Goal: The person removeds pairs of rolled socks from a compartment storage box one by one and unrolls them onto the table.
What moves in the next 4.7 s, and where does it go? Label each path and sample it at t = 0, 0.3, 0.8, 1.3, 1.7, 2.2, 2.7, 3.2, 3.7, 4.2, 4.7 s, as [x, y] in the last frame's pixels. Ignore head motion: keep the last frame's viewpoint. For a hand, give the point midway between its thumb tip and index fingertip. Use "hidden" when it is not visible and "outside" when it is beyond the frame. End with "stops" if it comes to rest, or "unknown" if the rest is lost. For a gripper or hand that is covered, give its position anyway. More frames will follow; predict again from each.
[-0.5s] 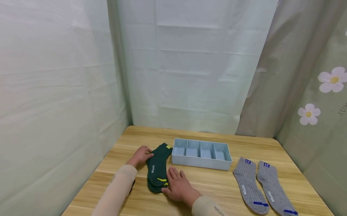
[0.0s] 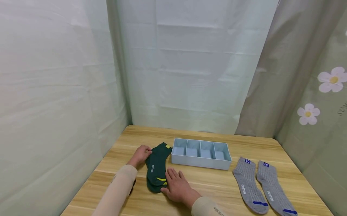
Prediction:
dark green sock with yellow marks: [157, 163] [156, 161] [155, 162] [154, 162] [153, 162] [151, 160] [140, 159] [141, 159] [138, 163] [134, 166] [134, 166]
left hand: [145, 153] [144, 151] [143, 151] [143, 150] [143, 151] [136, 150] [128, 148] [137, 160] unknown
right hand: [157, 182] [157, 182] [156, 185] [153, 185] [153, 186] stops

